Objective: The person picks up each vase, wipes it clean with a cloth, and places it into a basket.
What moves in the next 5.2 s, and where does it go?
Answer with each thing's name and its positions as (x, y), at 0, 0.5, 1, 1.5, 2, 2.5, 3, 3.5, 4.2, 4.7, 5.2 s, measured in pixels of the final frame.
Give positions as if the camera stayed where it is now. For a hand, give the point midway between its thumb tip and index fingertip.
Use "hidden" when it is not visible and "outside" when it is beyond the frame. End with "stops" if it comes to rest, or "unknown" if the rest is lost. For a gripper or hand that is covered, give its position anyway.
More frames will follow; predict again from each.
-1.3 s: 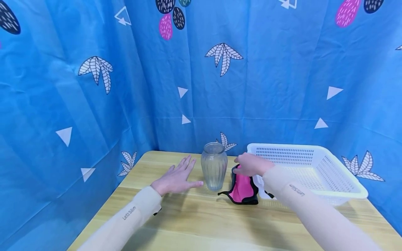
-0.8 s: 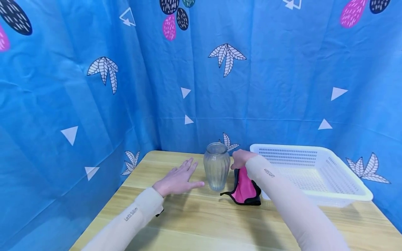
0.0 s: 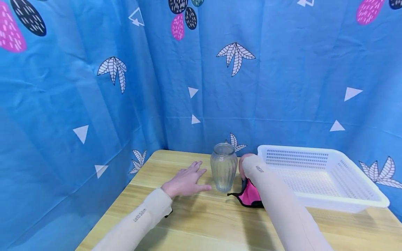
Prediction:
pink and dark gray cloth: (249, 193) (249, 196) (245, 187) (241, 176) (239, 175) (234, 170) (234, 171) (236, 187) (238, 171) (234, 189) (234, 177)
left hand: (207, 179) (208, 178) (209, 169) (217, 152) (218, 152) (218, 152) (220, 151) (222, 149) (228, 149) stops
right hand: (243, 178) (240, 180) (234, 170) (238, 155) (236, 149) (235, 156) (237, 153) (236, 167) (241, 152) (235, 165) (239, 156)

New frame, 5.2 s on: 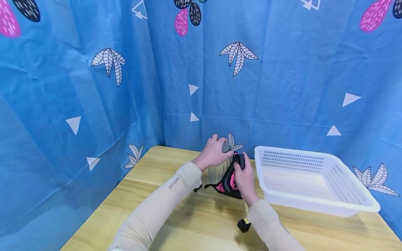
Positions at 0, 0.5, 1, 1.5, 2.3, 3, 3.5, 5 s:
pink and dark gray cloth: (231, 177) (231, 171) (230, 188) (233, 179) (230, 180) (240, 168) (236, 170) (239, 167)
right hand: (237, 156) (234, 151) (235, 166) (243, 171) (234, 169) (244, 156) (237, 160) (240, 155)

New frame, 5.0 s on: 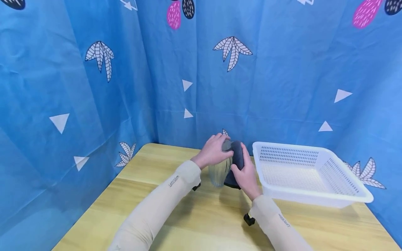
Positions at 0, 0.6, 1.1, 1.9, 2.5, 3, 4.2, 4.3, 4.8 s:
pink and dark gray cloth: (234, 165) (234, 175) (235, 177) (233, 176) (234, 172) (234, 159) (235, 159) (233, 167) (232, 185)
right hand: (235, 154) (232, 163) (234, 162) (233, 161) (236, 157) (235, 148) (238, 147) (237, 150) (230, 170)

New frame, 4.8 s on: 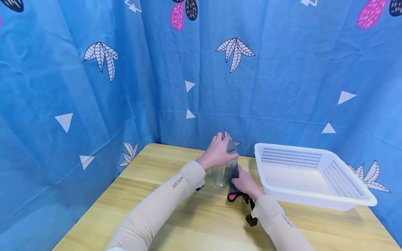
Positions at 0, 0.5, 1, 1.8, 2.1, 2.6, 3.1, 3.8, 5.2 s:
pink and dark gray cloth: (234, 185) (239, 156) (236, 175) (241, 150) (238, 168) (235, 184) (238, 157) (233, 183) (234, 180)
right hand: (232, 171) (240, 145) (238, 161) (244, 140) (240, 155) (236, 169) (241, 145) (233, 169) (233, 166)

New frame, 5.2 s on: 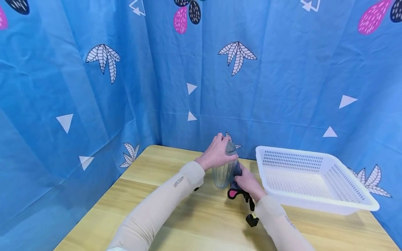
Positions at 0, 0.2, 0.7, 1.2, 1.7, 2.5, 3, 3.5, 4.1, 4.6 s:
pink and dark gray cloth: (235, 182) (238, 174) (238, 159) (236, 185) (239, 174) (238, 171) (236, 186) (241, 165) (237, 182) (238, 180)
right hand: (235, 169) (240, 161) (240, 148) (236, 173) (241, 161) (240, 161) (235, 174) (243, 153) (238, 170) (238, 168)

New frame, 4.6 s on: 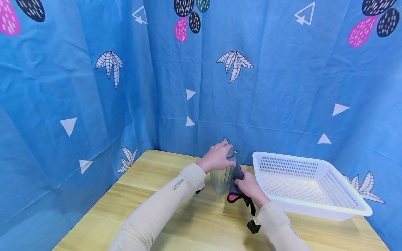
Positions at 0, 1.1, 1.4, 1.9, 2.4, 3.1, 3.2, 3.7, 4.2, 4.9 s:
pink and dark gray cloth: (236, 185) (230, 191) (233, 181) (233, 170) (229, 189) (236, 167) (235, 166) (230, 191) (236, 171) (234, 173)
right hand: (235, 173) (230, 178) (236, 168) (237, 158) (230, 176) (239, 157) (238, 156) (229, 178) (239, 160) (236, 164)

